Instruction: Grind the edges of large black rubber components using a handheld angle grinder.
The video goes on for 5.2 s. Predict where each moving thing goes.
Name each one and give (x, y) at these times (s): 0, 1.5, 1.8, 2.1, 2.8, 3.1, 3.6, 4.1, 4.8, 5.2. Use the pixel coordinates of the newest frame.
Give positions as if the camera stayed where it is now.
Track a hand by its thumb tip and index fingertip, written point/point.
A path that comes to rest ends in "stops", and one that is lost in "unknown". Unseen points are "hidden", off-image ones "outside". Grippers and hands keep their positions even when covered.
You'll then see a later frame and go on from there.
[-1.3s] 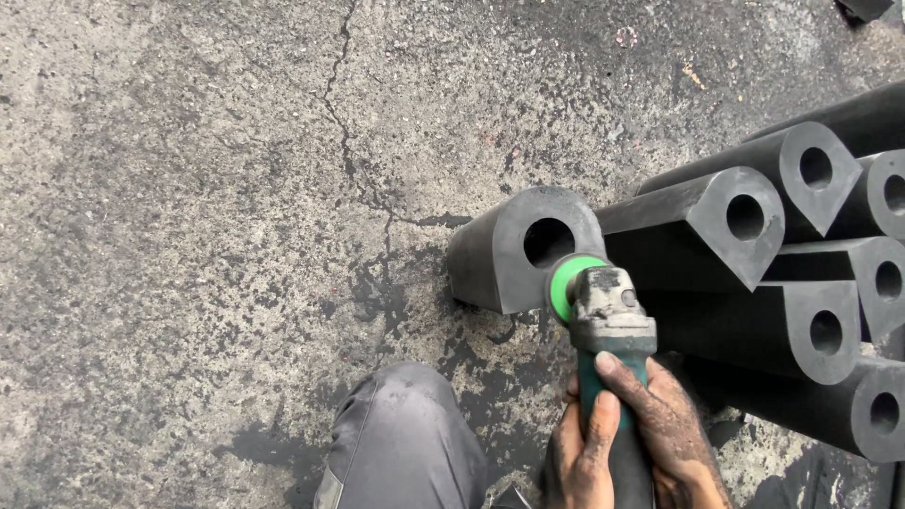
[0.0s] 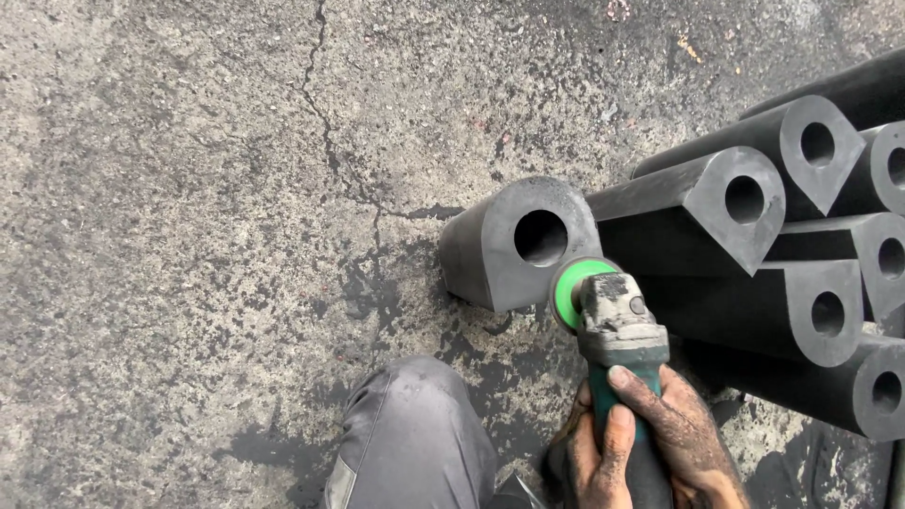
angle grinder with green disc: (622, 353) (633, 331) (633, 347) (607, 361) (769, 418) (729, 413) (636, 441) (605, 450) (665, 385) (659, 374)
black D-shaped rubber block: (516, 246) (516, 246) (516, 246) (516, 246) (516, 246) (516, 249) (523, 287) stops
left hand: (613, 411)/(590, 390) (622, 383)/(629, 365) (616, 391)/(606, 365) (610, 413)/(598, 383) (635, 350)/(599, 307) (501, 243)/(475, 199) (536, 271)/(566, 228) (542, 225)/(559, 213) (531, 221)/(562, 206) (532, 220)/(561, 206)
right hand: (612, 369)/(599, 376) (624, 344)/(607, 352) (619, 363)/(602, 370) (611, 375)/(597, 377) (728, 448)/(755, 415) (685, 451)/(715, 417) (616, 490)/(644, 430) (583, 493)/(605, 425) (621, 421)/(645, 393) (620, 420)/(647, 384)

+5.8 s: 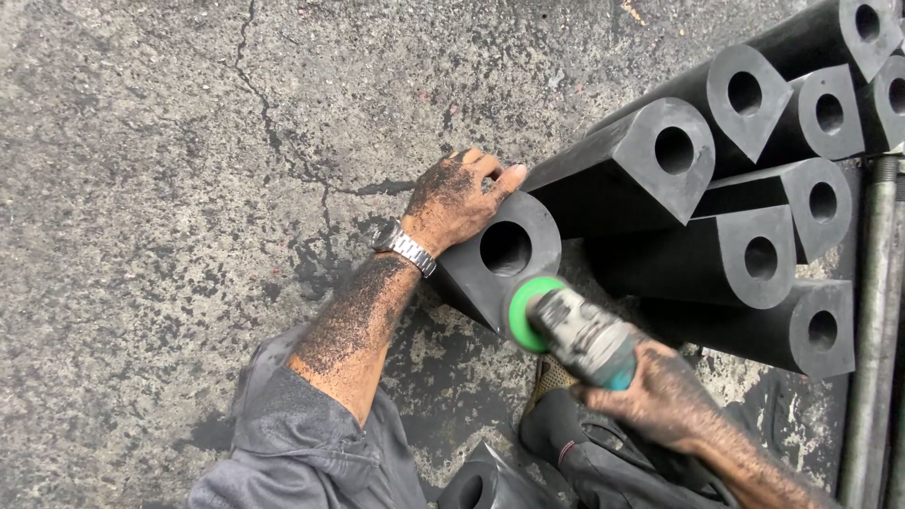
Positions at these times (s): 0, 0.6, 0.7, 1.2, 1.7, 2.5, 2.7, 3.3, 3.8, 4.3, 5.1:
angle grinder with green disc: (602, 353) (589, 346) (626, 313) (619, 337) (611, 350) (577, 363) (617, 341) (631, 339) (676, 331) (640, 384) (629, 374)
black D-shaped rubber block: (495, 257) (498, 255) (498, 257) (503, 261) (503, 262) (502, 260) (499, 264) (492, 264) (487, 266) (482, 266) (491, 297)
left hand: (496, 189)/(524, 169) (499, 186)/(524, 166) (506, 183)/(520, 165) (499, 185)/(519, 162) (497, 185)/(512, 162) (493, 186)/(511, 159) (489, 186)/(511, 158) (484, 188)/(510, 160) (485, 175)/(468, 175) (481, 269)/(447, 207) (502, 290)/(508, 233)
right hand: (575, 395)/(594, 352) (565, 390)/(583, 341) (590, 359)/(604, 328) (581, 375)/(605, 352) (574, 390)/(597, 365) (551, 406)/(580, 365) (590, 388)/(611, 350) (603, 387)/(619, 361) (638, 364)/(657, 348) (606, 429)/(631, 398) (592, 420)/(618, 381)

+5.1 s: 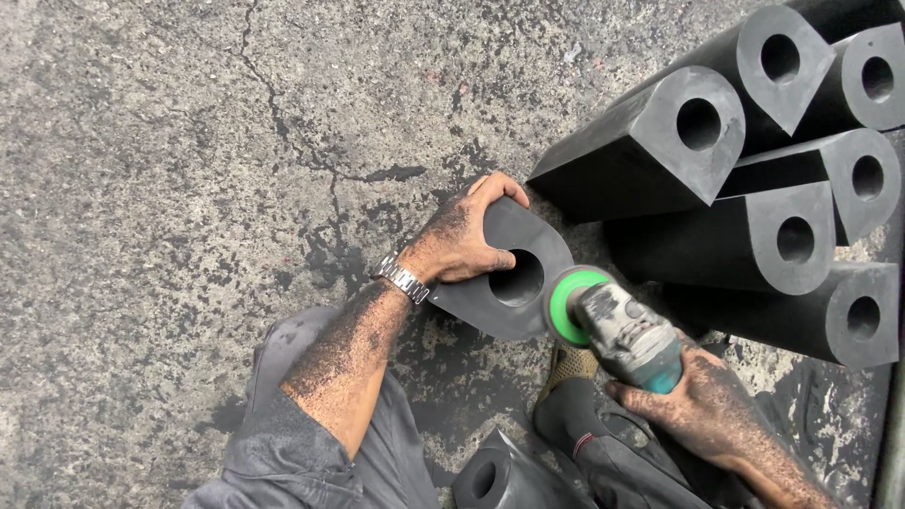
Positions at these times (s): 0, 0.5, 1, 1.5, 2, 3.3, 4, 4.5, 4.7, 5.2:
angle grinder with green disc: (643, 351) (629, 364) (623, 387) (596, 415) (603, 419) (604, 406) (588, 380) (577, 374) (610, 315) (607, 348)
black D-shaped rubber block: (505, 273) (510, 271) (511, 271) (509, 270) (508, 270) (480, 275) stops
left hand: (513, 264)/(521, 207) (515, 258)/(524, 202) (515, 260)/(524, 204) (514, 261)/(524, 204) (514, 263)/(523, 205) (486, 257)/(527, 219) (507, 185)/(499, 181) (511, 189)/(500, 182) (507, 189)/(507, 178) (508, 197)/(511, 183)
right hand: (603, 395)/(632, 359) (598, 407)/(635, 363) (600, 431)/(633, 388) (575, 459)/(596, 413) (584, 462)/(609, 432) (581, 450)/(609, 369) (574, 428)/(607, 363) (557, 420)/(582, 356) (570, 367)/(598, 332) (559, 391)/(595, 347)

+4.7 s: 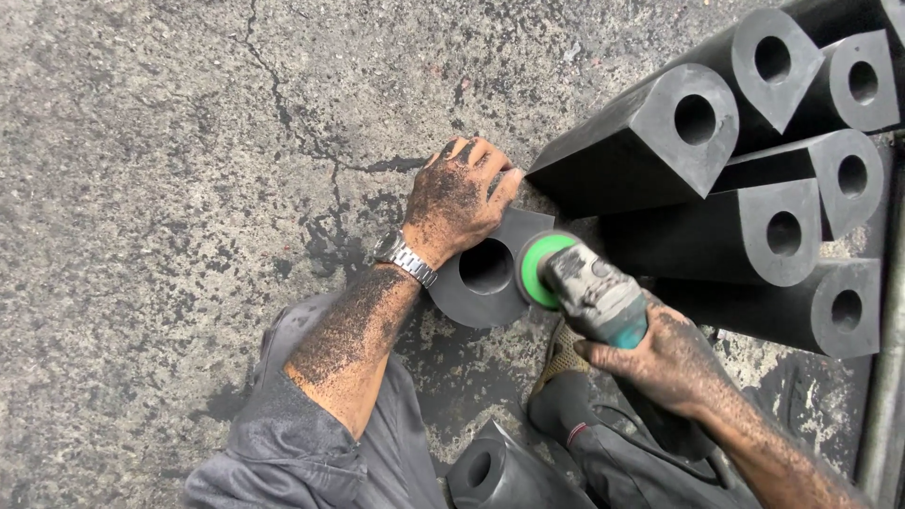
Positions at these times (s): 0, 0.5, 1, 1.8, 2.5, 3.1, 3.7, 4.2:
angle grinder with green disc: (611, 308) (608, 342) (608, 345) (576, 399) (603, 371) (577, 402) (600, 382) (697, 326)
left hand: (511, 183)/(510, 172) (512, 191)/(515, 177) (513, 182)/(502, 177) (511, 184)/(514, 176) (513, 182)/(514, 177) (507, 187)/(507, 178) (495, 190)/(507, 169) (518, 194)/(502, 192)
right hand: (572, 360)/(599, 326) (561, 383)/(596, 341) (571, 390)/(598, 345) (560, 446)/(590, 384) (569, 414)/(597, 389) (570, 450)/(597, 375) (583, 425)/(614, 364) (658, 361)/(685, 342)

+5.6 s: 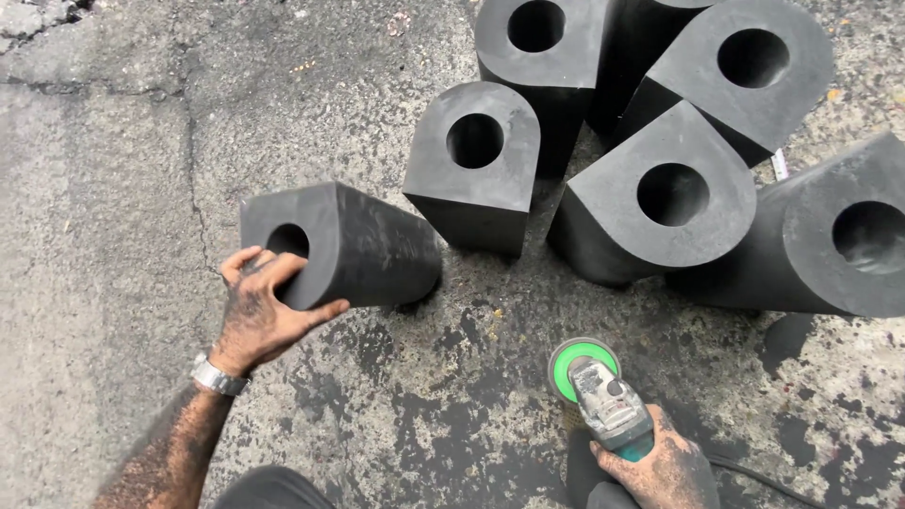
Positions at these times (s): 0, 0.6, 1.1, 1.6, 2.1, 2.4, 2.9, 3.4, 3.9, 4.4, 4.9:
angle grinder with green disc: (618, 420) (623, 409) (626, 394) (688, 381) (790, 408) (789, 427) (772, 427) outside outside outside outside
black D-shaped rubber block: (339, 247) (320, 280) (372, 236) (354, 212) stops
black D-shaped rubber block: outside outside outside outside outside outside (372, 421) (450, 416) (518, 360) (514, 401) (487, 368)
left hand: (344, 317)/(310, 279) (306, 349)/(269, 320) (415, 293)/(369, 267) (557, 451)/(546, 405) outside outside (399, 506)/(359, 458) outside/(449, 471) (437, 389)/(504, 388) (505, 463)/(508, 420) (463, 354)/(453, 293)
right hand: (598, 451)/(638, 418) (604, 443)/(645, 404) (602, 424)/(647, 387) (656, 398)/(696, 385) (741, 406)/(783, 399) (732, 423)/(775, 409) (713, 434)/(759, 419) outside outside outside outside

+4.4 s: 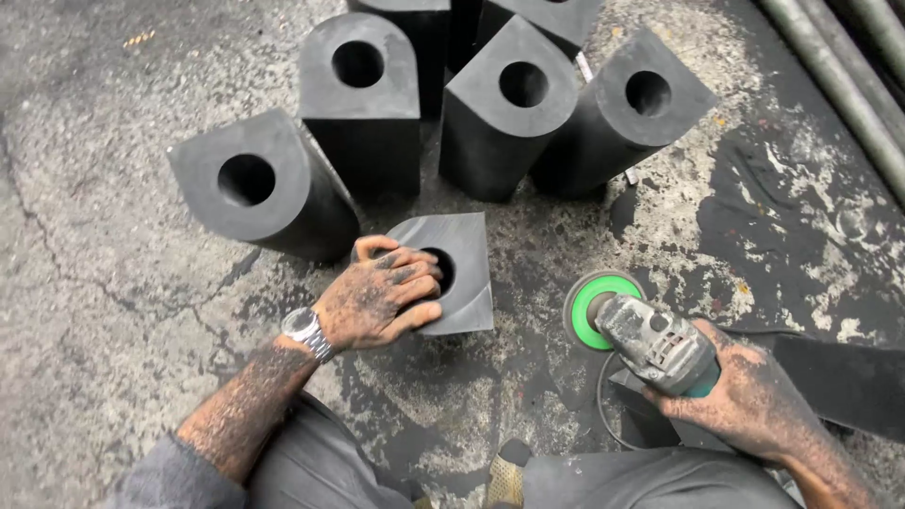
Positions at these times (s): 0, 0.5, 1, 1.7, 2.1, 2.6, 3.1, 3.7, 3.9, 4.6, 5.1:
angle grinder with green disc: (670, 356) (580, 331) (518, 418) (529, 412) (546, 399) (538, 405) (620, 325) (560, 352) (524, 359) (467, 351) (466, 347)
black D-shaped rubber block: (433, 274) (406, 277) (412, 295) (422, 295) (425, 295) (426, 295) (433, 293) (415, 289) stops
left hand: (437, 313)/(432, 288) (389, 267)/(369, 225) (411, 273)/(418, 227) (423, 274)/(422, 225) (423, 273)/(425, 223) (425, 273)/(427, 222) (434, 272)/(433, 220) (553, 430)/(558, 403) (526, 445)/(538, 391) (476, 416)/(494, 382) (474, 419)/(493, 386)
right hand: (653, 401)/(685, 337) (565, 385)/(593, 322) (501, 465)/(527, 399) (504, 458)/(539, 394) (518, 450)/(555, 392) (515, 446)/(558, 390) (592, 354)/(622, 334) (543, 402)/(561, 367) (516, 398)/(516, 399) (452, 385)/(464, 380) (449, 384)/(462, 377)

